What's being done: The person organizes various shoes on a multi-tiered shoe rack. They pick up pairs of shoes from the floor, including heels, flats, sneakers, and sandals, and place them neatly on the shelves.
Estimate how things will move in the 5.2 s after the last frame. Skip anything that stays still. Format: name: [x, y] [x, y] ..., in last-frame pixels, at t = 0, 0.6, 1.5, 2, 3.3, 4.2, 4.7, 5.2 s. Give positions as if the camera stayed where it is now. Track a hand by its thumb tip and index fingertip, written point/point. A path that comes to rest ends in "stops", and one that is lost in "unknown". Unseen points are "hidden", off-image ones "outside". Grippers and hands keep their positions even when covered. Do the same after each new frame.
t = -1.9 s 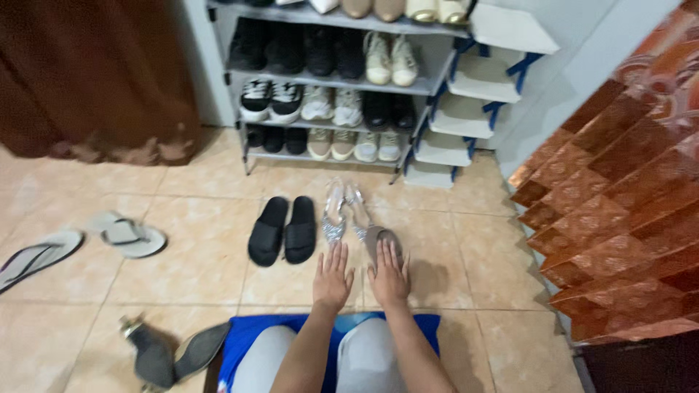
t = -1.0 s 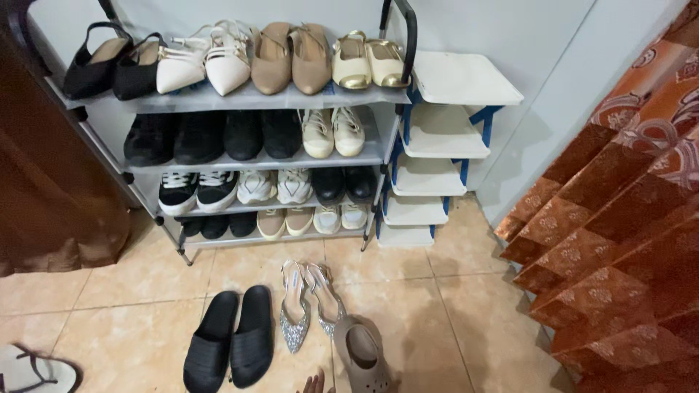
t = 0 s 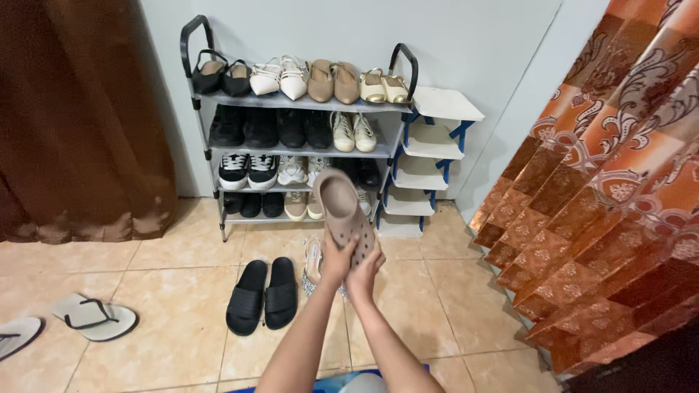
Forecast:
brown clog: [344, 213] [428, 144] [450, 105] [451, 107] [465, 88] stops
left hand: [357, 237]/[327, 221] [429, 176]/[404, 161] [453, 137]/[445, 132] [452, 134]/[442, 133] [302, 243]/[287, 228] outside outside outside
right hand: [345, 253]/[375, 238] [439, 188]/[438, 190] [457, 127]/[459, 141] [461, 123]/[461, 138] [348, 235]/[362, 217] [207, 317]/[207, 284] outside outside

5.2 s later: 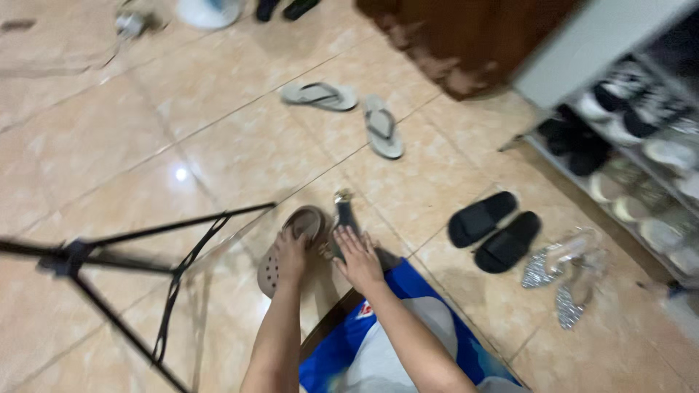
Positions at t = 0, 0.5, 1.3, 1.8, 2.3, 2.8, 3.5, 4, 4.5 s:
brown clog: [291, 249] [487, 210] outside outside outside outside outside stops
left hand: [305, 240]/[304, 233] [479, 217]/[495, 212] [686, 319]/outside outside outside outside outside outside [621, 223]/[635, 180]
right hand: [334, 259]/[336, 230] [549, 254]/[585, 252] outside outside outside outside outside outside outside

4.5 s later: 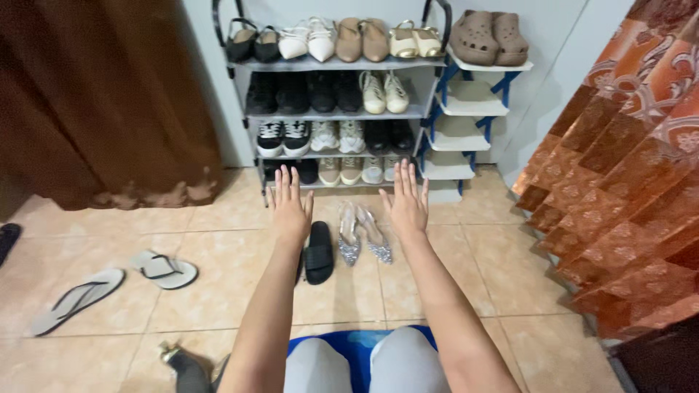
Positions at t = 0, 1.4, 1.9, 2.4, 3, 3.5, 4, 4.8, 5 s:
black slide sandal: hidden [293, 259] [291, 256] [275, 180] [329, 145] [429, 157] [458, 128] [454, 116] [454, 117]
black slide sandal: [318, 252] [319, 252] [322, 244] [311, 173] [374, 149] [471, 152] [495, 127] [486, 118] [487, 117]
left hand: [312, 192]/[292, 168] [293, 272]/[281, 273] [292, 261]/[289, 264] [278, 212]/[267, 210] [327, 189]/[317, 176] [431, 185]/[422, 173] [462, 148]/[450, 141] [460, 127]/[449, 122] [459, 129]/[450, 124]
right hand: [381, 192]/[399, 163] [322, 272]/[328, 273] [325, 251]/[326, 250] [318, 203]/[322, 193] [373, 191]/[380, 179] [478, 178]/[479, 171] [500, 141]/[499, 145] [488, 124]/[485, 131] [486, 124]/[482, 130]

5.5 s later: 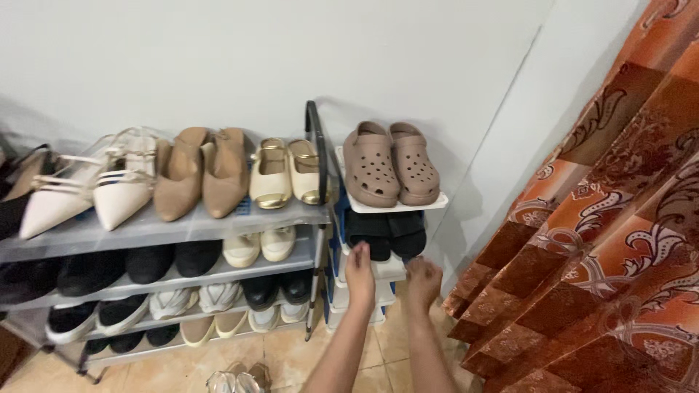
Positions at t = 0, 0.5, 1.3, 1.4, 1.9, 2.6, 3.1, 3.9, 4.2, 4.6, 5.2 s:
silver glitter slingback heel: [222, 383] [222, 383] [222, 383] [222, 383] [222, 383] [222, 383] [222, 383] outside [212, 392] [228, 327] [173, 357]
left hand: [365, 250]/[366, 247] outside outside outside outside outside outside outside outside outside/[174, 388] [147, 382]/[156, 341]
right hand: [422, 260]/[425, 259] outside outside outside outside outside outside outside outside outside/[253, 376] outside

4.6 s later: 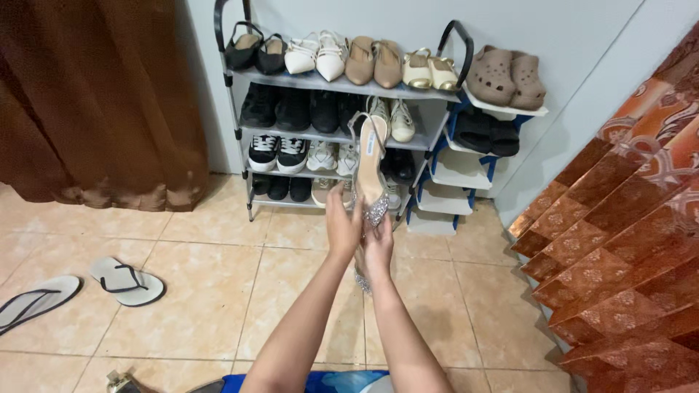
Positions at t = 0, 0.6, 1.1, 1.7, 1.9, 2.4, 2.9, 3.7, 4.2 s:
silver glitter slingback heel: [371, 169] [341, 175] [341, 184] [381, 229] [421, 238] [467, 202] [471, 203] [442, 180] [440, 183]
left hand: [362, 199]/[346, 186] [338, 172]/[338, 158] [326, 170]/[326, 167] [383, 244]/[370, 228] [416, 275]/[412, 251] [411, 266]/[406, 250] [460, 233]/[450, 223] [443, 200]/[436, 198] [436, 210]/[431, 209]
right hand: [367, 221]/[379, 206] [344, 229]/[364, 209] [350, 237]/[361, 220] [401, 273]/[400, 267] [432, 284]/[432, 281] [483, 237]/[480, 237] [483, 236]/[481, 235] [445, 200]/[445, 199] [442, 203]/[447, 204]

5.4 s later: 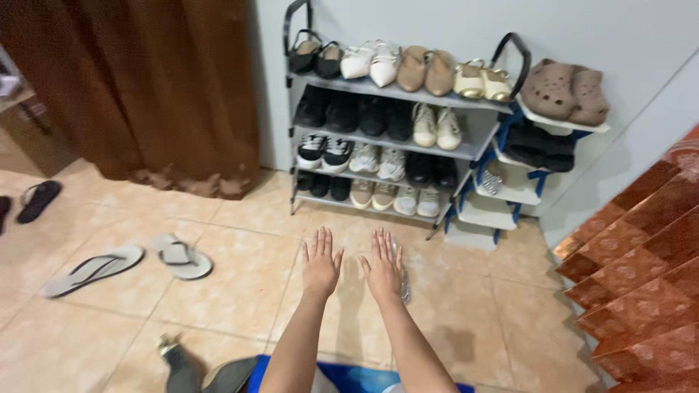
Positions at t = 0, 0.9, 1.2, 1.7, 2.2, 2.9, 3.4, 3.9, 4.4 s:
silver glitter slingback heel: [403, 278] [403, 278] [403, 278] [403, 278] [403, 278] [394, 275] [381, 281] [385, 220] [401, 158]
left hand: [342, 250]/[327, 228] [305, 289]/[290, 265] [323, 291]/[309, 266] [367, 299]/[357, 273] [376, 296]/[369, 272] [346, 292]/[333, 275] [346, 301]/[333, 283] [375, 238]/[368, 234] [390, 192]/[394, 182]
right hand: [360, 257]/[376, 230] [320, 291]/[337, 260] [346, 291]/[365, 263] [387, 302]/[410, 280] [395, 301]/[415, 279] [389, 289]/[406, 287] [371, 274]/[375, 285] [380, 237]/[377, 243] [397, 199]/[412, 198]

